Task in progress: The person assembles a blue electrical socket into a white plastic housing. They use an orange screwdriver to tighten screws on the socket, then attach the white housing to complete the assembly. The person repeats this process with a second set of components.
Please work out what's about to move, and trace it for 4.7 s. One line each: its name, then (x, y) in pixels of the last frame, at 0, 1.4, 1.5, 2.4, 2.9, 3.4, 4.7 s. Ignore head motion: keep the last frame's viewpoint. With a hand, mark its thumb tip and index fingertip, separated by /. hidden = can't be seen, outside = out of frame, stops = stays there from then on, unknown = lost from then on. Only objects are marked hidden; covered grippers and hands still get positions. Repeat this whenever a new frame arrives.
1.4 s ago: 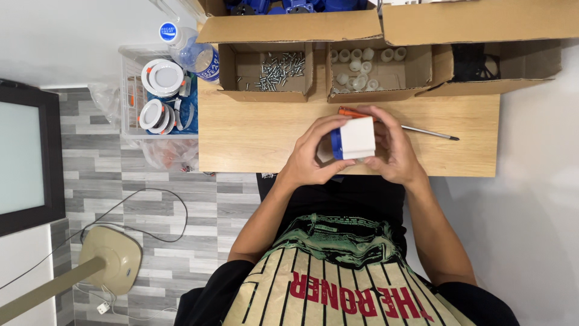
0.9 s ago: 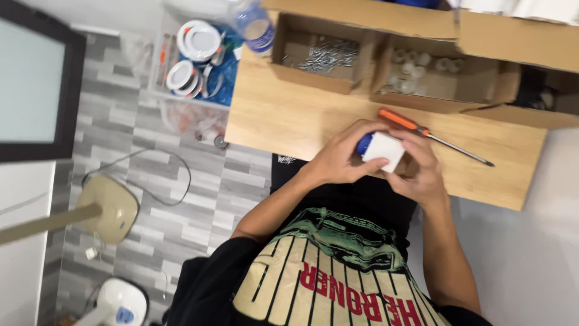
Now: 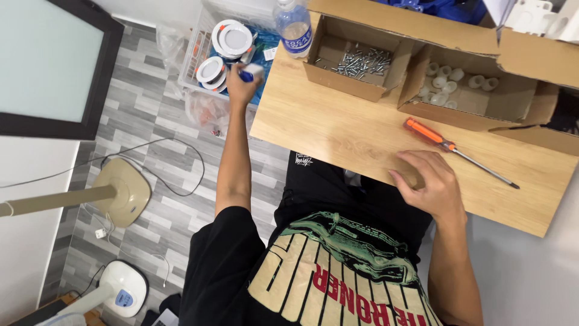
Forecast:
blue socket with black terminal block: hidden hidden outside (413, 101) (398, 169) (400, 163) (399, 168)
right hand: (392, 169)/(398, 155) (401, 168)/(404, 161) (402, 169)/(405, 161) (396, 173)/(404, 161) (468, 172)/(466, 146) (570, 113)/(578, 108) outside

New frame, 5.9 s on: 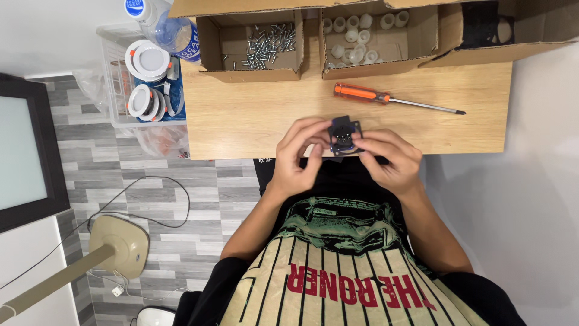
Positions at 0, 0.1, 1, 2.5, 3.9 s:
left hand: (325, 141)/(330, 123) (329, 144)/(334, 127) (333, 140)/(338, 136) (333, 144)/(335, 139) (340, 152)/(329, 141)
right hand: (356, 144)/(353, 140) (358, 141)/(356, 138) (352, 138)/(349, 133) (351, 142)/(350, 140) (362, 133)/(357, 123)

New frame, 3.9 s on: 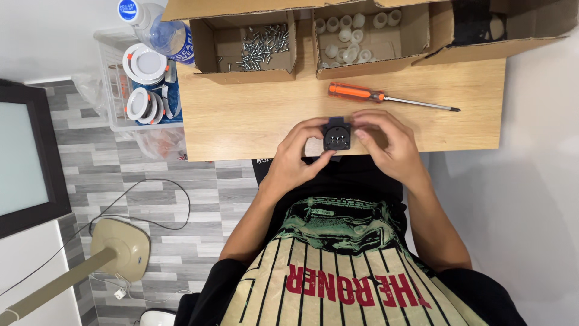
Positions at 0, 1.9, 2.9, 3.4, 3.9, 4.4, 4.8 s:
blue socket with black terminal block: (337, 136) (307, 124) (289, 126) (325, 136) (335, 136) stops
black rubber gasket: (337, 134) (308, 125) (292, 126) hidden hidden hidden hidden
white plastic housing: hidden outside (334, 132) (342, 135) stops
left hand: (336, 150)/(324, 139) (322, 141)/(300, 106) (299, 148)/(279, 108) (333, 154)/(327, 119) (341, 152)/(346, 129) (340, 154)/(346, 128) (340, 153)/(338, 130)
right hand: (357, 130)/(352, 120) outside (331, 146)/(338, 116) (333, 149)/(341, 111) (333, 149)/(342, 110) stops

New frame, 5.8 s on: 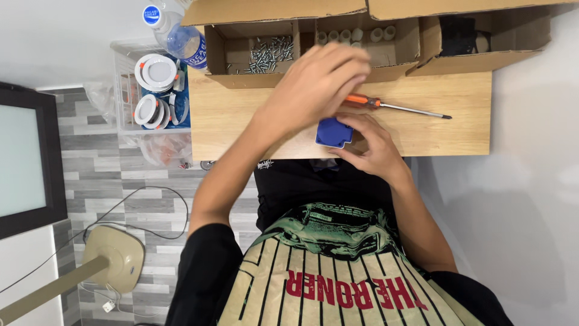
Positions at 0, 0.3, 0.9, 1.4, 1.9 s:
left hand: (356, 82)/(364, 74) (348, 49)/(365, 56) (341, 39)/(345, 43) (350, 35)/(352, 42) (365, 75)/(383, 68)

